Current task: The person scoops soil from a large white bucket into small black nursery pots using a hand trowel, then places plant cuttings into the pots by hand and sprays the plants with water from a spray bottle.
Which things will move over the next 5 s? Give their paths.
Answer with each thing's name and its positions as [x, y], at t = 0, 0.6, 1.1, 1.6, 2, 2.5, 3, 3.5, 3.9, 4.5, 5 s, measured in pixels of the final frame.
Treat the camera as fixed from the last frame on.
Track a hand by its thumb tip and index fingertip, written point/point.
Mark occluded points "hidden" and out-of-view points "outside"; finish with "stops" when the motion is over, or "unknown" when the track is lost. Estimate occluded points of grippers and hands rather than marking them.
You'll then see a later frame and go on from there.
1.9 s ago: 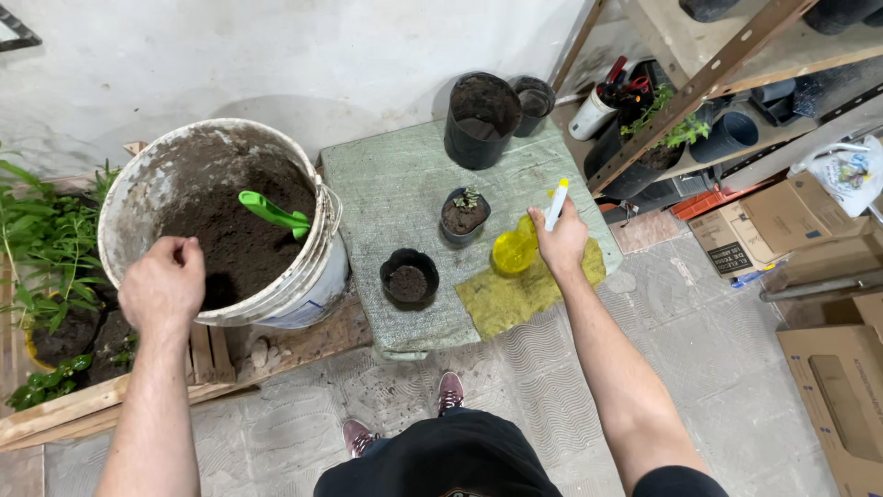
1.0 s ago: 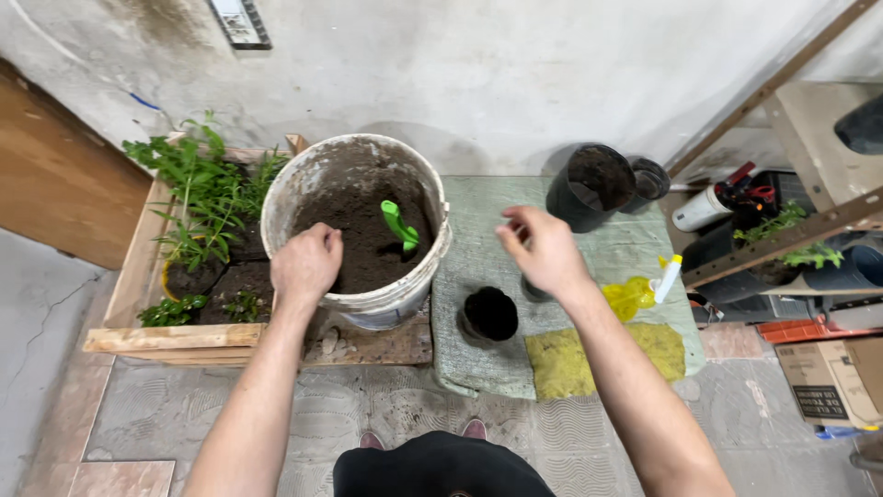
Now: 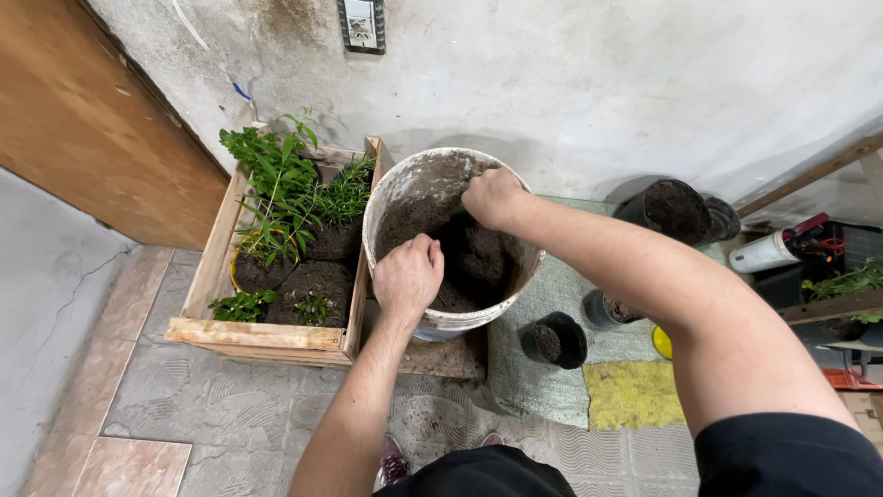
green hand trowel: hidden hidden [472, 250] [515, 251] [520, 257] [575, 260] [652, 355] [595, 363] [591, 358] [587, 353] [584, 341]
right hand: [488, 204]/[491, 209] [484, 241]/[487, 245] [476, 257]/[478, 253] [537, 259]/[532, 249] [545, 268]/[539, 255] [618, 279]/[607, 254] [694, 386]/[686, 360] [614, 375]/[610, 362] [605, 365]/[602, 356] [609, 358]/[608, 352] [615, 355]/[619, 357]

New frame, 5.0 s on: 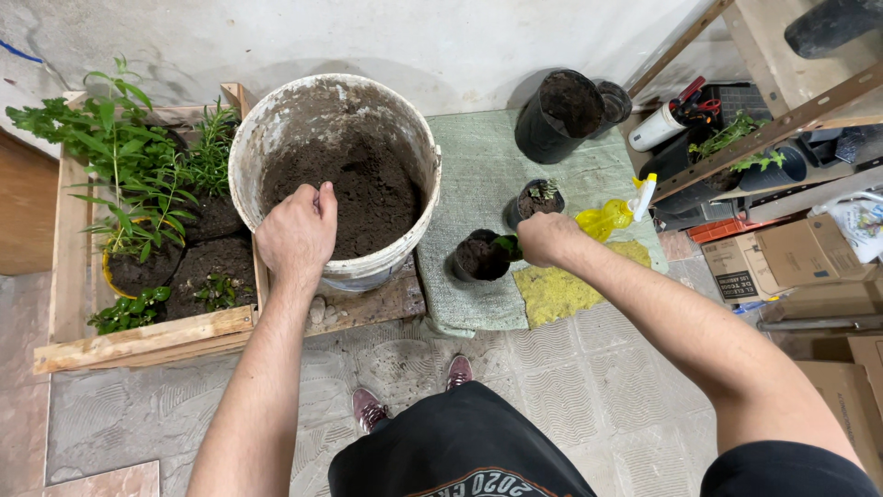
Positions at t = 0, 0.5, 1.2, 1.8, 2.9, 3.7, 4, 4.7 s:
green hand trowel: [505, 247] [498, 244] [506, 247] [515, 233] [376, 177] [404, 183] [428, 177] [538, 188]
left hand: [326, 187]/[314, 212] [328, 186]/[315, 211] [323, 185]/[310, 214] [329, 186]/[317, 213] [326, 180]/[319, 207] [312, 175]/[306, 187] [312, 175]/[306, 188] [315, 175]/[308, 195]
right hand: [533, 252]/[537, 254] [514, 253]/[510, 245] [494, 253]/[494, 241] [517, 233]/[515, 223] [367, 195]/[364, 184] [436, 153]/[423, 152] [478, 151]/[463, 149] [612, 179]/[587, 168]

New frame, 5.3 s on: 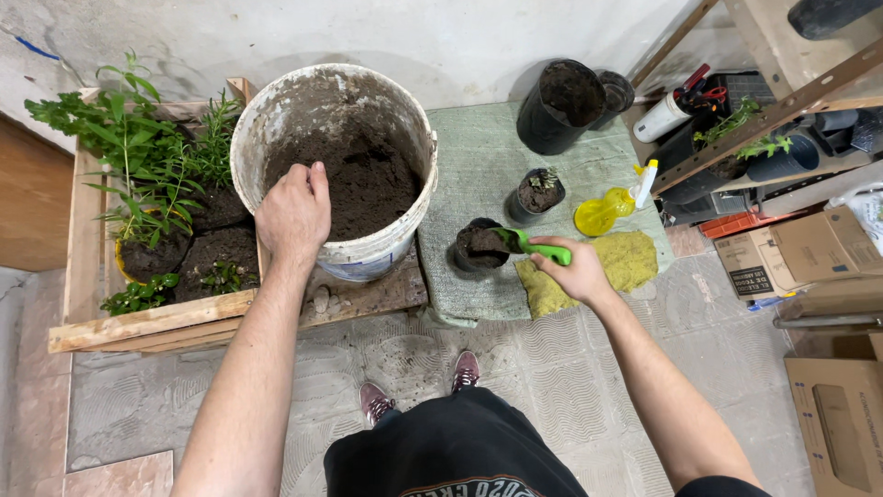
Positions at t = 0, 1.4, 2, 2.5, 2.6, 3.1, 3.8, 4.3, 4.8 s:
green hand trowel: [519, 242] [498, 247] [496, 232] [499, 234] [504, 218] [391, 124] [360, 155] stops
left hand: [317, 166]/[309, 187] [318, 166]/[310, 188] [319, 167]/[310, 189] [321, 167]/[312, 190] [321, 166]/[314, 189] [321, 165]/[317, 188] [329, 169]/[323, 187] [339, 181]/[325, 197] [323, 178]/[310, 198]
right hand: [531, 257]/[528, 238] [501, 257]/[498, 244] [499, 249]/[495, 235] [501, 246]/[500, 234] [502, 225]/[502, 214] [393, 140]/[389, 119] [362, 160]/[367, 135] [485, 170]/[485, 159] [634, 190]/[661, 179]

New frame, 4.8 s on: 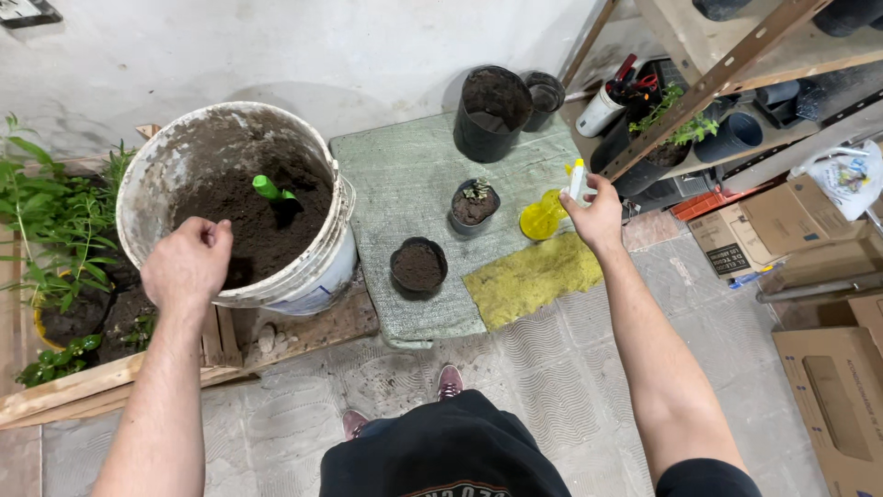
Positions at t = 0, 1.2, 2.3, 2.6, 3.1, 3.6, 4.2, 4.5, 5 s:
yellow spray bottle: [552, 208] [558, 257] [461, 351] stops
right hand: [562, 191]/[590, 176] [573, 206]/[584, 204] [430, 310]/[437, 302] [428, 311]/[434, 305] [431, 309]/[438, 304] [428, 312]/[438, 310] [428, 311]/[438, 306] [429, 313]/[439, 309] [431, 305]/[442, 302]

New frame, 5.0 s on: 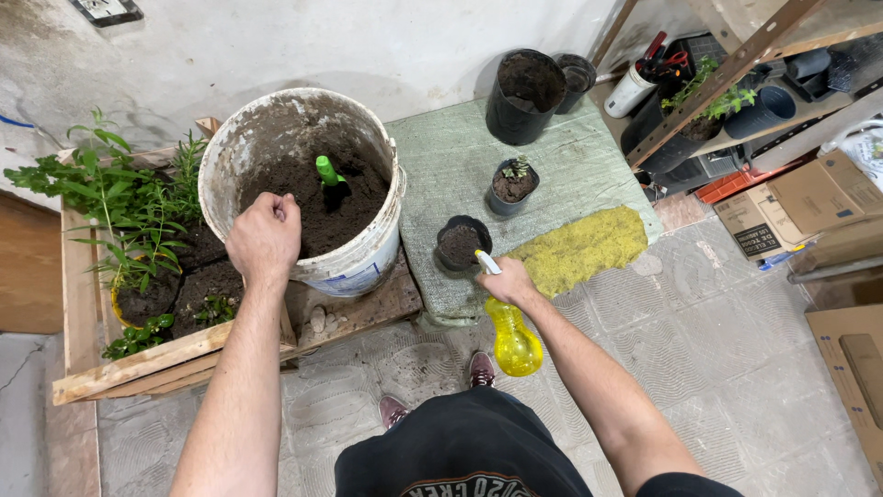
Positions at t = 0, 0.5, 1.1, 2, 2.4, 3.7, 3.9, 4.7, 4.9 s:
yellow spray bottle: [509, 322] [509, 324] [508, 325] [508, 326] [511, 330] [614, 193] [612, 183] [581, 166] [581, 166]
left hand: [287, 200]/[283, 216] [286, 200]/[283, 215] [285, 201]/[281, 215] [283, 201]/[280, 216] [285, 202]/[281, 216] [266, 198]/[263, 211] [259, 201]/[255, 214] [290, 197]/[288, 209] [299, 196]/[298, 209]
right hand: [477, 281]/[486, 280] [474, 286]/[483, 284] [476, 283]/[486, 283] [477, 285]/[485, 284] [477, 290]/[487, 291] [621, 162]/[638, 174] [616, 160]/[629, 167] [525, 179]/[532, 159] [437, 171]/[434, 147]

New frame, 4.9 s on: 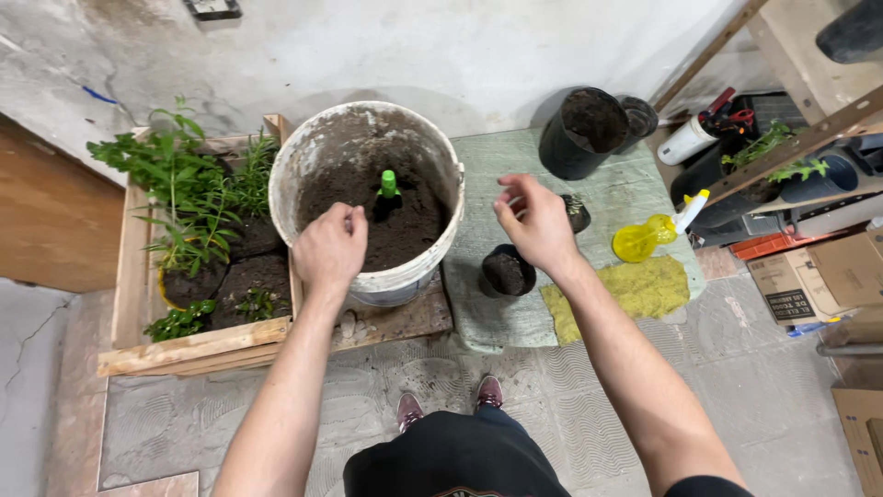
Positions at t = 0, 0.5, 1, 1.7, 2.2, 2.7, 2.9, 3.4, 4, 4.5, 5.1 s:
green hand trowel: [389, 191] [377, 190] [369, 163] [405, 178] hidden hidden hidden hidden [417, 219] [413, 202] [429, 213]
right hand: [499, 206]/[500, 182] [386, 183]/[394, 182] [400, 150]/[409, 157] [423, 171]/[420, 180] [421, 196]/[426, 200] [412, 212]/[414, 206] [420, 217]/[424, 214] [415, 224]/[419, 221] [421, 230]/[413, 220] [426, 200]/[428, 190] [446, 210]/[452, 199]

